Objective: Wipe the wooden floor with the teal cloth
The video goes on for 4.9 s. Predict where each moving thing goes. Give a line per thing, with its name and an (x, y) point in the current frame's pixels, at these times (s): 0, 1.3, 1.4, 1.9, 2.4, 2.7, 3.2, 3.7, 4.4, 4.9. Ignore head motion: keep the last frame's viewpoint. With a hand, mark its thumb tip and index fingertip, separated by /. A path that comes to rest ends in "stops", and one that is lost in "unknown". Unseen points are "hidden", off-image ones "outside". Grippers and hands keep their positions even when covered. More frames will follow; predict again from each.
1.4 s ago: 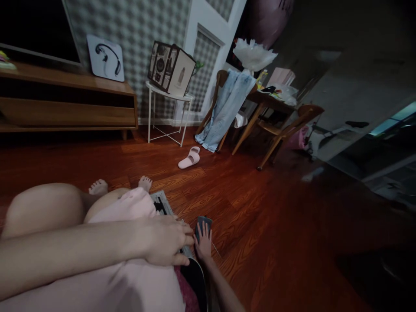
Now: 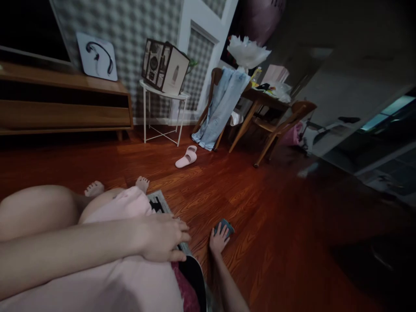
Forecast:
teal cloth: (224, 230) (213, 239) (224, 238) (201, 228) (228, 231) (208, 223) (225, 231) (201, 228) (210, 221) (226, 229)
right hand: (214, 228)/(220, 223) (206, 250)/(206, 237) (217, 244)/(218, 234) (193, 237)/(195, 225) (219, 233)/(223, 225) (198, 228)/(202, 218) (217, 236)/(220, 227) (194, 239)/(195, 226) (201, 225)/(205, 216) (217, 232)/(221, 225)

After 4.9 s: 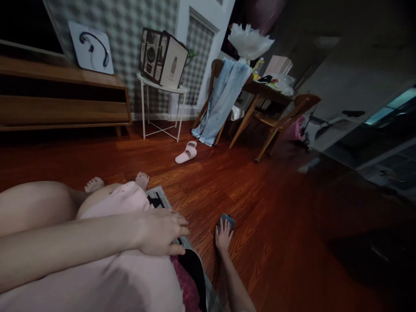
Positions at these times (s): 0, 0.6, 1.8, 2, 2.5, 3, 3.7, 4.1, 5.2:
teal cloth: (226, 224) (209, 226) (222, 222) (208, 220) (231, 231) (206, 226) (213, 222) (209, 231) (216, 228)
right hand: (217, 227)/(221, 219) (203, 237)/(203, 225) (213, 224)/(217, 217) (199, 227)/(202, 217) (222, 235)/(225, 227) (198, 236)/(200, 224) (204, 227)/(207, 218) (203, 243)/(202, 230) (210, 239)/(209, 227)

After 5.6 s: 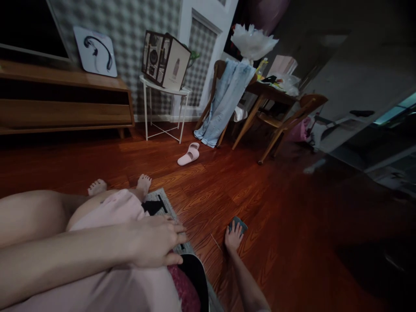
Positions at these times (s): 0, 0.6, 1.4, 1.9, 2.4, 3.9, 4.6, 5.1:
teal cloth: (237, 227) (215, 207) (216, 208) (215, 210) (223, 219) (207, 203) (196, 200) (237, 216)
left hand: (182, 261)/(190, 243) (176, 257)/(184, 239) (188, 268)/(191, 248) (216, 274)/(214, 258) (222, 274)/(220, 258) (177, 239)/(183, 222) (173, 235)/(178, 220) (171, 235)/(176, 221)
right hand: (229, 227)/(233, 221) (207, 211)/(211, 204) (208, 211)/(211, 205) (207, 215)/(211, 208) (213, 224)/(215, 216) (200, 210)/(202, 201) (190, 208)/(191, 199) (226, 216)/(231, 211)

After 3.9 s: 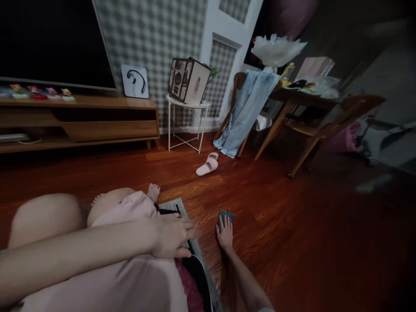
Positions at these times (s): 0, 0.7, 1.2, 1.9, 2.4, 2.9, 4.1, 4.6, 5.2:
teal cloth: (226, 219) (214, 214) (261, 240) (222, 218) (234, 237) (240, 227) (247, 243) (231, 228) (217, 239)
right hand: (218, 226)/(220, 217) (207, 222)/(208, 213) (248, 237)/(254, 232) (216, 225)/(218, 216) (224, 244)/(228, 234) (231, 232)/(234, 224) (235, 246)/(241, 238) (223, 234)/(225, 224) (209, 248)/(212, 235)

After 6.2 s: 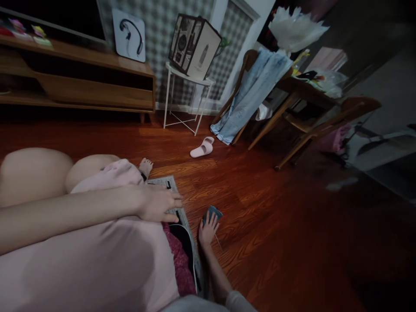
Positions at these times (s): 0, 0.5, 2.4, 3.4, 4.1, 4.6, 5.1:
teal cloth: (213, 216) (239, 222) (226, 190) (201, 193) hidden hidden (204, 206)
right hand: (202, 220)/(208, 212) (231, 222)/(236, 216) (217, 190)/(223, 187) (195, 203)/(196, 194) unknown

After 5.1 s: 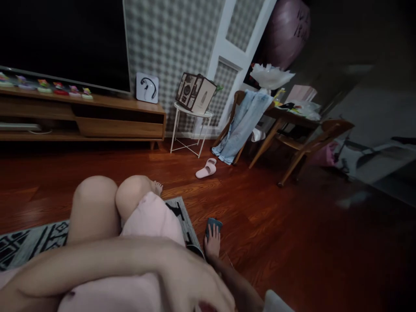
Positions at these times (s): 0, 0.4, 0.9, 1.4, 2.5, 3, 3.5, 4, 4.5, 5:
teal cloth: (213, 228) (222, 233) (214, 249) (229, 254) (219, 253) (216, 246) (221, 236) (220, 259) (233, 237) (241, 259)
right hand: (206, 236)/(208, 225) (215, 241)/(216, 231) (206, 258)/(207, 243) (219, 259)/(222, 246) (209, 262)/(212, 246) (207, 254)/(209, 241) (212, 241)/(214, 231) (211, 270)/(212, 254) (222, 237)/(226, 230) (230, 264)/(233, 252)

